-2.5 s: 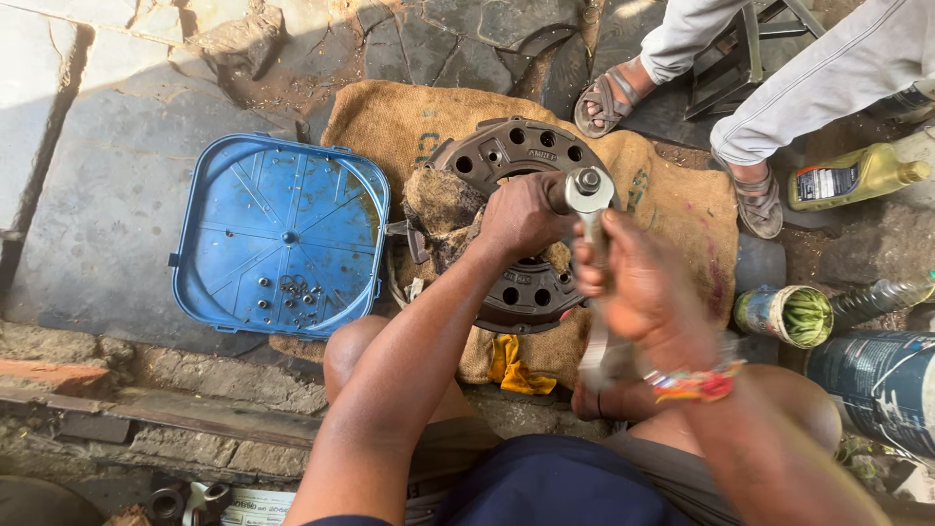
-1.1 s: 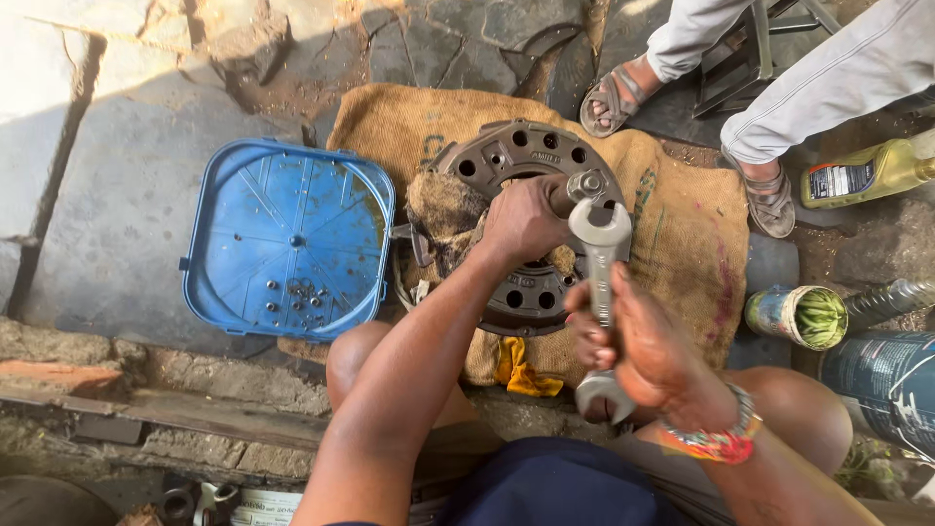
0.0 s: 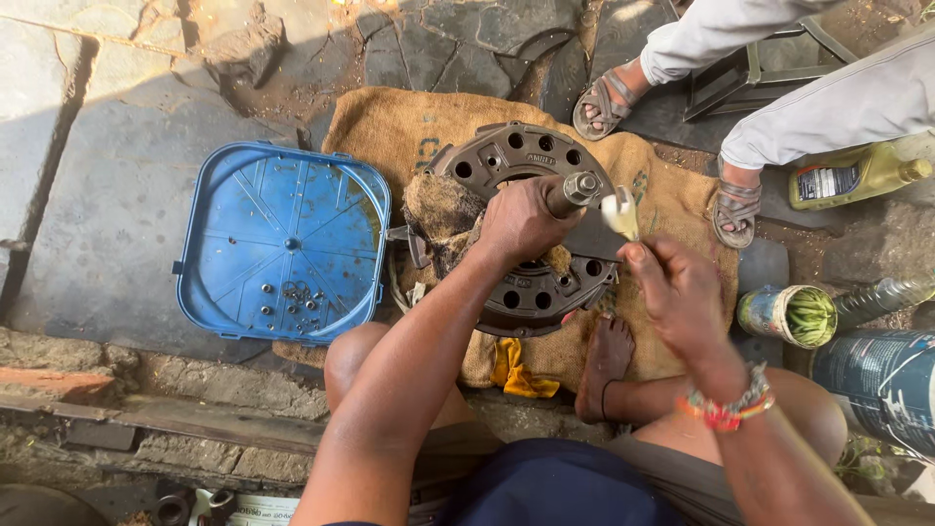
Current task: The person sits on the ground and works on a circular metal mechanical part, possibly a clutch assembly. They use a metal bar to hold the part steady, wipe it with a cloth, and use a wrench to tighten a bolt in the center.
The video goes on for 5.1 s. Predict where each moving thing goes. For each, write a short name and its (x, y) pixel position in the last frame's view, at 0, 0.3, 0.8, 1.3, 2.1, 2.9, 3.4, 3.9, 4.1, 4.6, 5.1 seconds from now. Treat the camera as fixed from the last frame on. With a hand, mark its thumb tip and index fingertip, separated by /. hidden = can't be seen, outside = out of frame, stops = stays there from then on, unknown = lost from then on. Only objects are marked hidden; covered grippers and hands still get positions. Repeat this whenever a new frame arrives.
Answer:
silver open-ended wrench: (652, 272) (673, 224) (586, 302) (658, 260) (651, 282) (577, 301) (649, 261) (557, 289) (570, 312) (668, 211) (616, 273)
right hand: (630, 248)/(619, 257) (625, 222)/(638, 201) (588, 290)/(563, 291) (629, 239)/(626, 239) (624, 259)/(618, 257) (588, 269)/(552, 283) (618, 242)/(615, 236) (575, 260)/(548, 270) (589, 273)/(545, 298) (619, 223)/(632, 194) (600, 271)/(585, 280)

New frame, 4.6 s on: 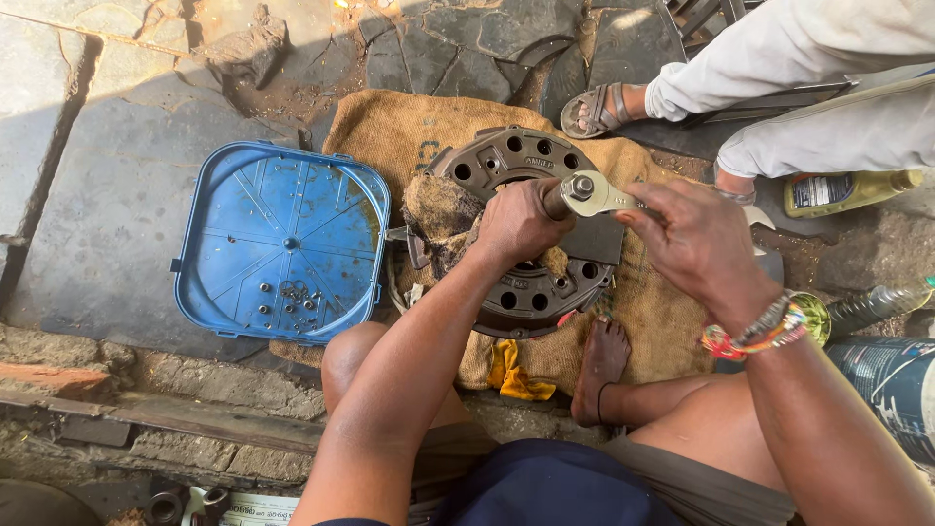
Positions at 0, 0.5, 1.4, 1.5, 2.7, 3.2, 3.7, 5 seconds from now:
silver open-ended wrench: (668, 209) (617, 271) (618, 277) (614, 282) (645, 258) (621, 290) (618, 275) (661, 247)
right hand: (619, 221)/(633, 192) (601, 269)/(586, 277) (597, 256)/(593, 265) (602, 253)/(589, 266) (620, 242)/(617, 263) (608, 275)/(587, 286) (597, 256)/(584, 261) (629, 245)/(633, 255)

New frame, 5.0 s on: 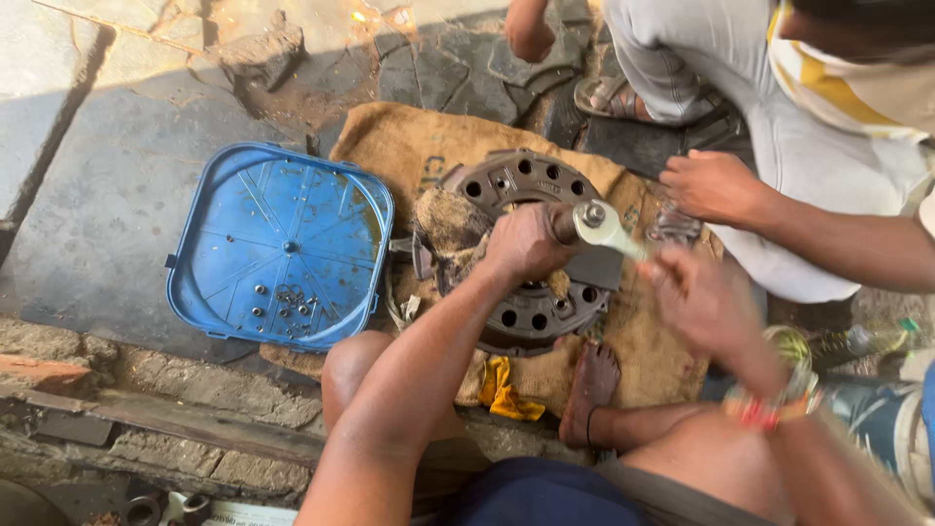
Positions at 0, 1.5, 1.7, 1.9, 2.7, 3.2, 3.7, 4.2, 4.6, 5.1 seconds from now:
silver open-ended wrench: (665, 275) (562, 316) (596, 325) (674, 287) (664, 258) (583, 313) (677, 301) (671, 248) (629, 306) (561, 321)
sleeved bolt with hex nut: (592, 216) (588, 222) (584, 216) (586, 213) (582, 217) (581, 213) (580, 225) (581, 224) (581, 225) (571, 230)
right hand: (634, 270)/(637, 279) (583, 297)/(548, 301) (604, 299)/(566, 314) (644, 268)/(642, 261) (641, 268)/(673, 273) (582, 309)/(562, 313) (659, 285)/(655, 289) (630, 251)/(653, 237) (620, 308)/(608, 311) (568, 315)/(550, 320)

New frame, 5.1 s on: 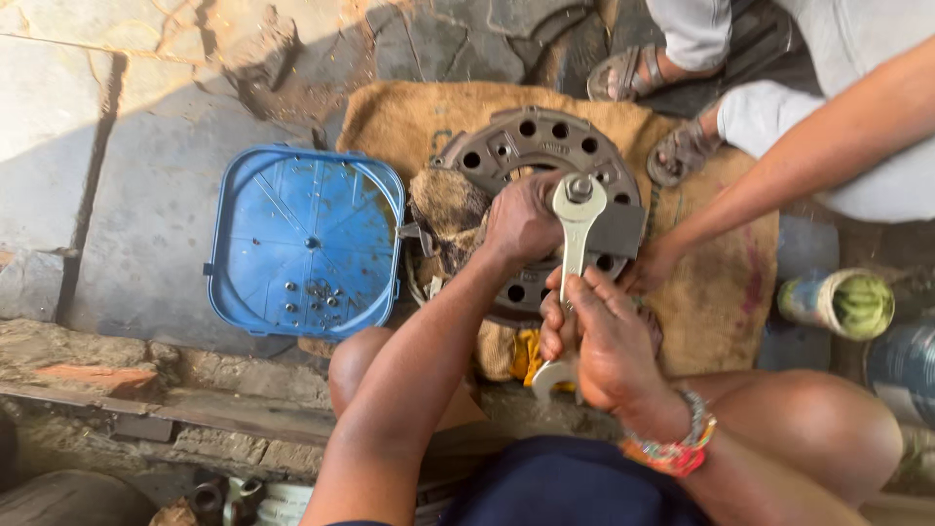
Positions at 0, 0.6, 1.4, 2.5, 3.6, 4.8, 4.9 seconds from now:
silver open-ended wrench: (568, 289) (673, 223) (666, 242) (577, 295) (592, 283) (632, 275) (655, 256)
sleeved bolt with hex nut: (579, 188) (590, 178) (585, 173) (586, 188) (582, 166) (570, 174) (579, 174)
right hand: (576, 283)/(557, 289) (631, 210)/(660, 247) (635, 210)/(651, 256) (589, 272)/(570, 277) (601, 251)/(583, 277) (628, 238)/(616, 268) (630, 221)/(630, 261)

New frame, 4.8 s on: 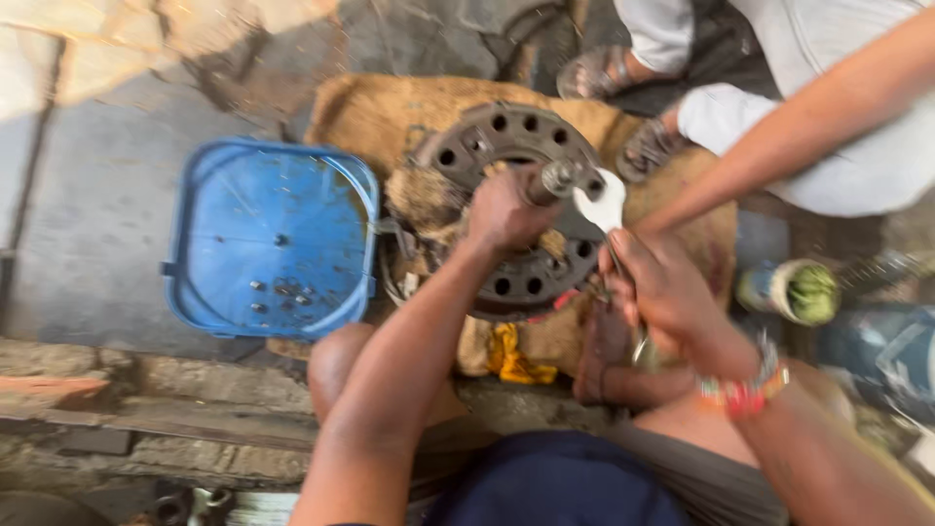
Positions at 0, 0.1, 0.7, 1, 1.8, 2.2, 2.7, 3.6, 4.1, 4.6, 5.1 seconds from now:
silver open-ended wrench: (625, 272) (646, 253) (617, 260) (611, 259) (596, 284) (590, 304) (639, 255) (607, 283) (622, 261) (580, 295) (615, 262)
sleeved bolt with hex nut: (560, 177) (568, 177) (577, 176) (568, 167) (550, 199) (557, 180) (566, 187) (567, 176) (567, 199) (554, 183) (555, 205)
left hand: (572, 199)/(564, 175) (573, 201)/(562, 184) (567, 207)/(560, 185) (552, 252)/(525, 181) (541, 255)/(517, 176) (544, 249)/(520, 178) (546, 257)/(522, 178) (547, 254)/(521, 179) (549, 259)/(522, 176) (544, 247)/(513, 167) (544, 253)/(516, 173)
right hand: (620, 236)/(609, 266) (621, 220)/(622, 259) (596, 234)/(595, 259) (585, 226)/(586, 256) (575, 245)/(570, 271) (580, 257)/(568, 289) (593, 224)/(614, 264) (599, 240)/(595, 274) (590, 232)/(604, 268) (579, 247)/(563, 279) (580, 231)/(591, 267)

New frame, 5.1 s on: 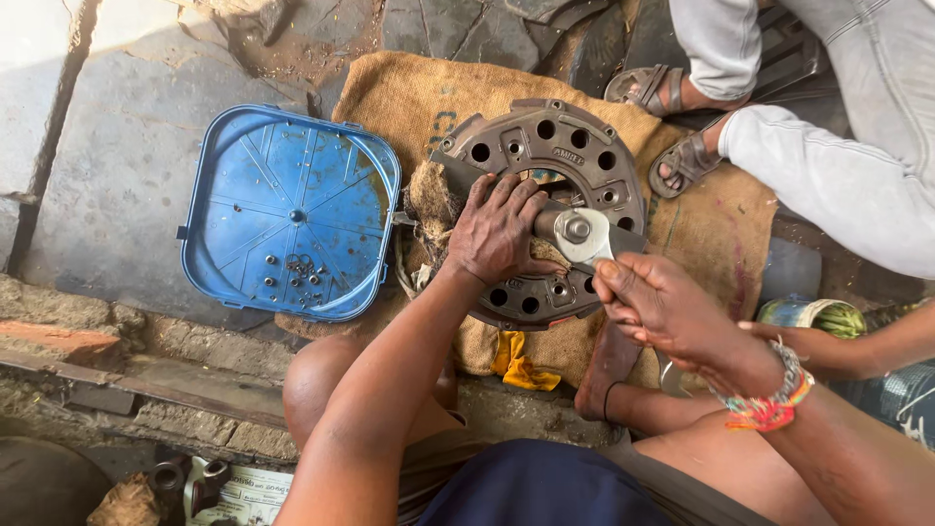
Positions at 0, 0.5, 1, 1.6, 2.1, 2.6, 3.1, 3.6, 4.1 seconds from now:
silver open-ended wrench: (634, 304) (578, 308) (634, 296) (595, 321) (620, 303) (604, 330) (596, 312) (536, 332) (614, 320)
sleeved bolt with hex nut: (576, 228) (579, 197) (573, 222) (571, 200) (581, 223) (567, 204) (585, 210) (569, 242) (575, 215)
right hand: (603, 267)/(608, 304) (590, 268)/(567, 293) (598, 255)/(605, 293) (596, 270)/(578, 306) (605, 253)/(601, 292) (603, 285)/(580, 305) (582, 265)/(571, 286) (567, 289)/(527, 318) (600, 284)/(591, 304)

